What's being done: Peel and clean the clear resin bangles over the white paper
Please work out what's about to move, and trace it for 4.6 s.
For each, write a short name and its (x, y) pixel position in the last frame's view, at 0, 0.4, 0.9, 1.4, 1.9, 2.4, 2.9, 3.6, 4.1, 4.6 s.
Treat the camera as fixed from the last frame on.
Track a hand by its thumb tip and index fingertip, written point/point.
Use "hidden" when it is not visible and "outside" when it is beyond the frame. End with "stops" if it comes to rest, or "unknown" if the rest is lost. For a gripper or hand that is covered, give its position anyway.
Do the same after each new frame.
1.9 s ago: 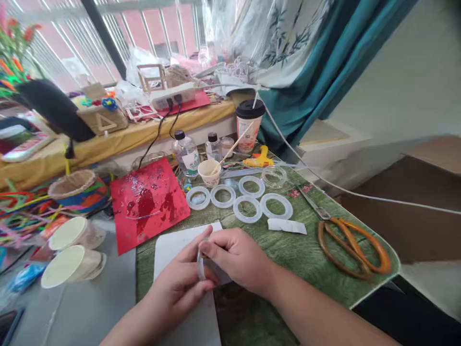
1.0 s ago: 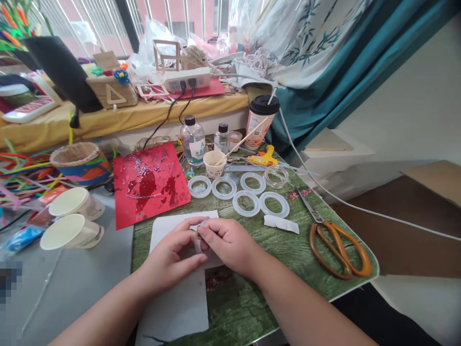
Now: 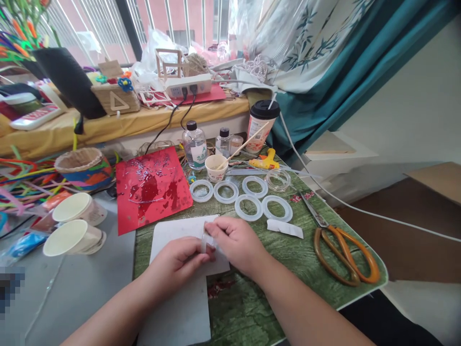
clear resin bangle: (205, 242) (205, 240) (205, 233) (204, 240) (203, 241) (207, 241) (204, 238) (199, 246) (198, 257) (197, 266)
small brown printed sandpaper piece: (207, 229) (204, 235) (199, 245) (198, 247) (198, 254) (207, 237) (213, 224) (211, 233) hidden hidden
left hand: (208, 254)/(209, 265) (208, 257)/(209, 267) (206, 252)/(210, 261) (208, 254)/(206, 270) (206, 248)/(202, 262) (205, 254)/(202, 267) (199, 245)/(200, 261) (183, 238)/(199, 247) (196, 250)/(209, 264) (193, 259)/(192, 278)
right hand: (204, 229)/(216, 248) (199, 240)/(215, 260) (199, 235)/(214, 256) (199, 238)/(209, 265) (199, 246)/(212, 268) (194, 249)/(208, 267) (208, 218)/(224, 241) (207, 232)/(201, 227) (198, 254)/(186, 243) (200, 258)/(184, 246)

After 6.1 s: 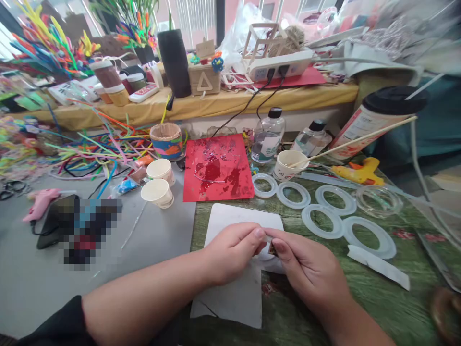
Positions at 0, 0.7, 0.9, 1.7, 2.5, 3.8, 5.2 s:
clear resin bangle: (265, 249) (260, 222) (267, 231) (260, 228) (265, 218) (272, 226) (270, 237)
small brown printed sandpaper piece: (272, 247) (281, 224) (273, 224) (282, 224) (291, 215) (268, 226) (278, 226)
left hand: (267, 229)/(252, 252) (252, 215)/(256, 228) (269, 238)/(265, 252) (258, 213)/(253, 212) (271, 223)/(259, 218) (264, 234)/(260, 249) (267, 253)/(263, 266)
right hand: (269, 239)/(254, 233) (278, 224)/(269, 234) (270, 222)/(268, 244) (267, 221)/(265, 227) (294, 213)/(278, 212) (271, 223)/(267, 247) (276, 231)/(277, 259)

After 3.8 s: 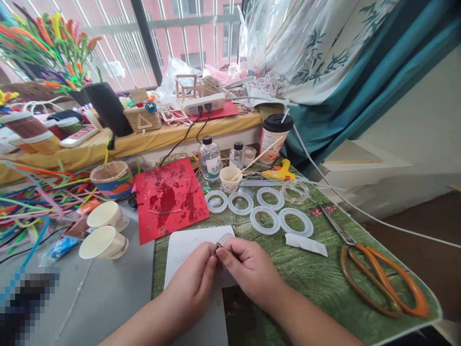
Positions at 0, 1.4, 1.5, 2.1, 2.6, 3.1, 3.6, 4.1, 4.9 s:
clear resin bangle: (224, 244) (223, 255) (224, 256) (225, 251) (227, 253) (221, 257) (226, 258) (220, 258) (222, 250)
small brown printed sandpaper piece: (219, 246) (228, 242) (220, 259) (223, 251) (220, 260) (222, 246) (228, 238) (224, 245) (219, 257)
left hand: (217, 255)/(220, 271) (222, 274)/(221, 289) (222, 270)/(221, 286) (222, 270)/(226, 287) (221, 267)/(223, 286) (224, 272)/(227, 292) (223, 275)/(225, 297) (229, 282)/(228, 295) (220, 265)/(225, 284)
right hand: (218, 243)/(224, 266) (223, 249)/(235, 275) (218, 256)/(230, 284) (223, 246)/(228, 282) (219, 251)/(226, 283) (222, 245)/(229, 281) (225, 238)/(233, 271) (216, 265)/(227, 294) (221, 244)/(230, 274)

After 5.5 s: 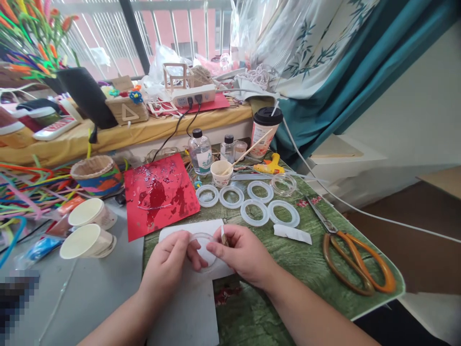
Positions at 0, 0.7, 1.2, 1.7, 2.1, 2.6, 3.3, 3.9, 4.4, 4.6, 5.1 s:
clear resin bangle: (202, 250) (209, 246) (209, 245) (211, 249) (212, 243) (211, 247) (210, 251) (211, 254) (206, 266) (206, 272) (208, 268)
small brown printed sandpaper piece: (223, 235) (209, 239) (210, 239) (210, 235) (205, 244) (207, 241) (213, 234) (212, 229) (210, 265) (211, 267) (213, 256)
left hand: (192, 229)/(200, 246) (212, 252)/(213, 264) (214, 254)/(214, 267) (217, 257)/(212, 270) (214, 254)/(212, 267) (215, 253)/(213, 269) (211, 252)/(213, 268) (208, 239)/(205, 239) (211, 243)/(204, 257) (209, 242)/(202, 258) (196, 235)/(200, 262)
right hand: (204, 243)/(216, 249) (208, 234)/(215, 251) (210, 234)/(216, 254) (209, 233)/(219, 253) (206, 239)/(215, 258) (207, 237)/(215, 259) (213, 229)/(221, 249) (210, 230)/(212, 240) (197, 277)/(222, 277) (195, 283)/(223, 283) (204, 264)/(211, 285)

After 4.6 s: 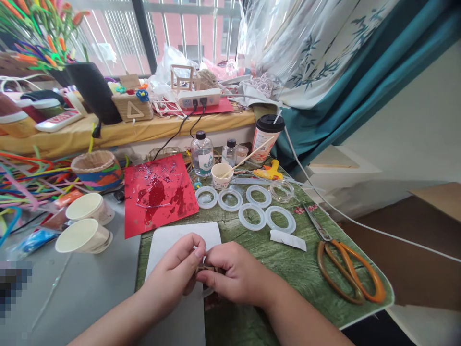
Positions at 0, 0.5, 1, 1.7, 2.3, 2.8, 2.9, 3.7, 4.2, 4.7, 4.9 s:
clear resin bangle: (203, 272) (205, 268) (212, 267) (200, 263) (203, 266) (205, 273) (206, 269) (201, 260) (196, 258) (206, 276) (196, 262)
small brown printed sandpaper piece: (207, 268) (211, 257) (208, 255) (203, 260) stops
left hand: (208, 243)/(199, 258) (196, 235)/(197, 262) (198, 240)/(195, 273) (185, 233)/(182, 269) (194, 235)/(189, 268) (206, 241)/(191, 274) (201, 235)/(192, 268) (195, 229)/(185, 259) (193, 229)/(183, 263) (205, 239)/(197, 269) (193, 231)/(184, 260)
right hand: (192, 283)/(219, 285) (202, 264)/(207, 285) (208, 253)/(209, 282) (205, 253)/(215, 281) (201, 255)/(209, 280) (199, 259)/(208, 281) (201, 255)/(209, 278) (202, 250)/(207, 275) (200, 256)/(206, 285) stops

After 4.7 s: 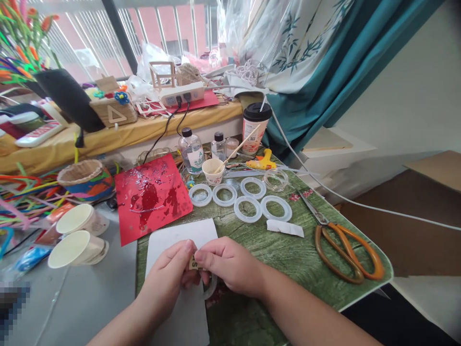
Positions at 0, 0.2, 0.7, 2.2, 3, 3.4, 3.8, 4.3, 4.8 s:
clear resin bangle: (201, 277) (190, 264) (197, 269) (195, 278) (197, 231) (198, 232) (196, 242) (193, 243) (188, 239)
small brown printed sandpaper piece: (193, 263) (193, 262) (197, 260) (199, 264) (212, 217) (214, 212) (211, 220) (198, 237) (204, 225)
left hand: (197, 240)/(193, 270) (183, 233)/(179, 263) (189, 233)/(183, 264) (198, 241)/(186, 273) (188, 229)/(196, 229) (204, 243)/(200, 230) (185, 228)/(193, 229) (194, 233)/(193, 224) (183, 227)/(192, 225)
right hand: (191, 257)/(205, 283) (194, 256)/(203, 285) (194, 253)/(205, 282) (191, 254)/(205, 282) (213, 215)/(216, 226) (212, 215)/(215, 225) (211, 217)/(211, 232) (196, 242)/(207, 244) (207, 225)/(211, 232)

